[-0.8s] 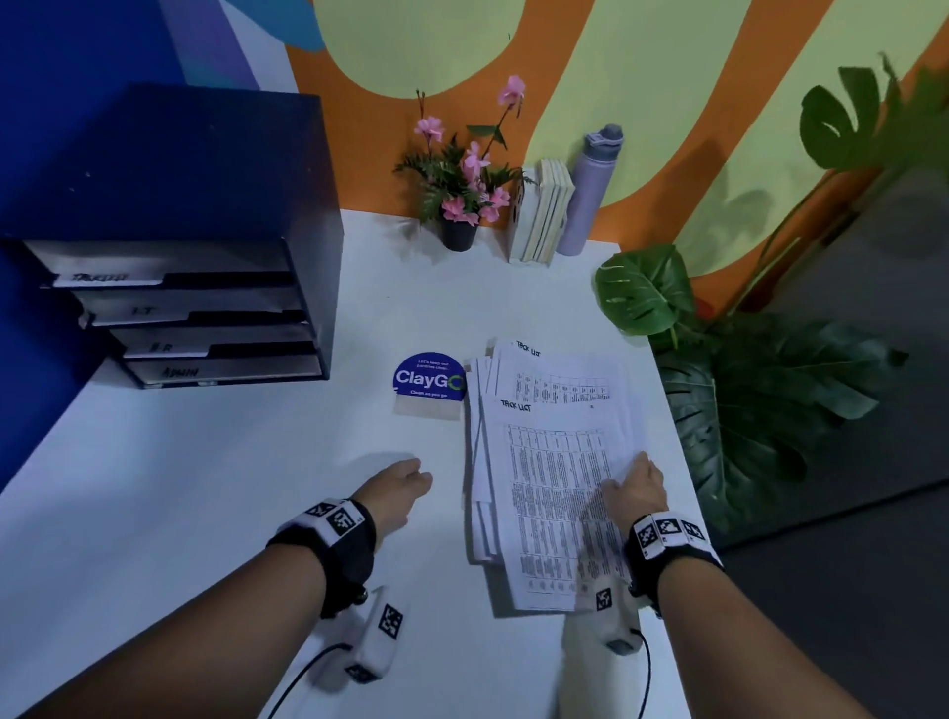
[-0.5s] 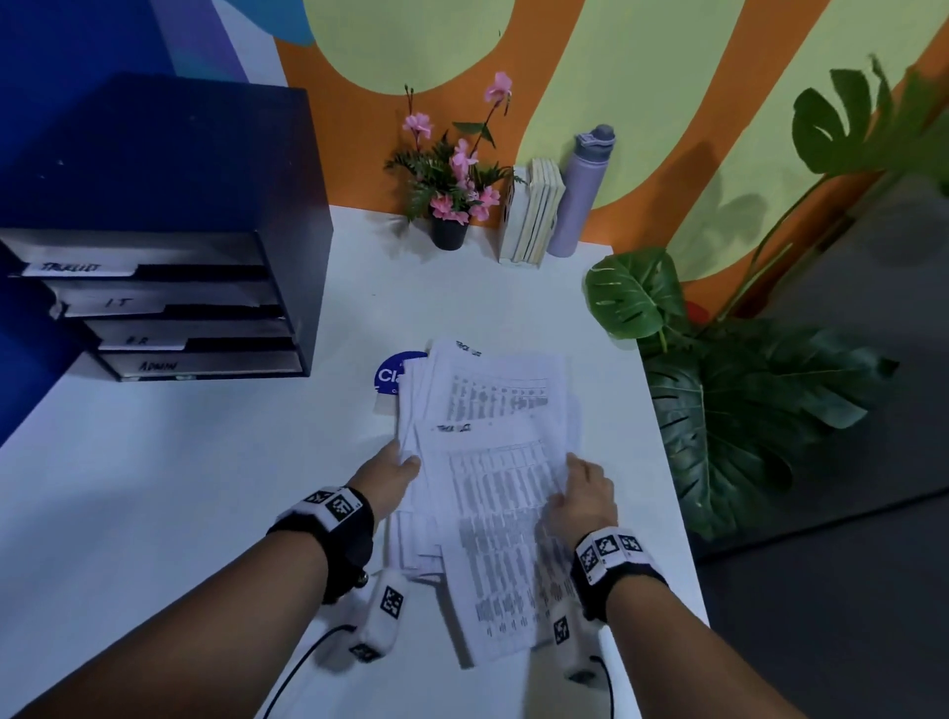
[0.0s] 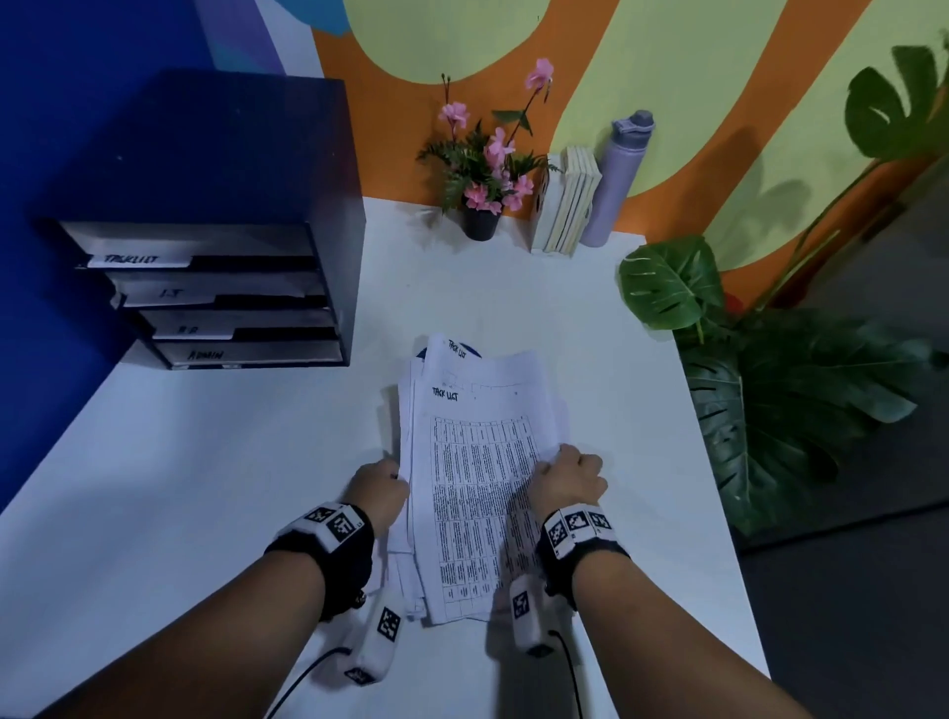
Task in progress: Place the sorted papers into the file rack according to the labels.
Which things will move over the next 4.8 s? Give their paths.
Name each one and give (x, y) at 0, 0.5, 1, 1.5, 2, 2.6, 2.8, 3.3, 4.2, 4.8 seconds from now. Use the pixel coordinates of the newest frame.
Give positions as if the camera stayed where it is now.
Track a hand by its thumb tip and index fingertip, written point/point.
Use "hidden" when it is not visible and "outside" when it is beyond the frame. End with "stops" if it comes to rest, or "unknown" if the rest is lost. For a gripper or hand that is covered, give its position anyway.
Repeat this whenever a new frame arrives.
stack of printed task list papers: (474, 483) (398, 438) (304, 413) (281, 415) (266, 423) (312, 417) (304, 404) (265, 432) (178, 371) (176, 261)
left hand: (392, 489)/(397, 492) (322, 457)/(306, 422) (241, 435)/(209, 383) (211, 380)/(159, 349) (128, 335)/(123, 328) (234, 426)/(216, 379) (207, 397)/(208, 351) (191, 422)/(183, 397) (63, 483)/(105, 431) (93, 314)/(94, 296)
right hand: (547, 464)/(562, 451) (478, 441)/(477, 430) (378, 430)/(405, 350) (389, 391)/(369, 315) (358, 457)/(349, 420) (375, 421)/(402, 354) (365, 408)/(388, 360) (323, 373)/(327, 349) (275, 298)/(273, 290) (233, 276)/(261, 276)

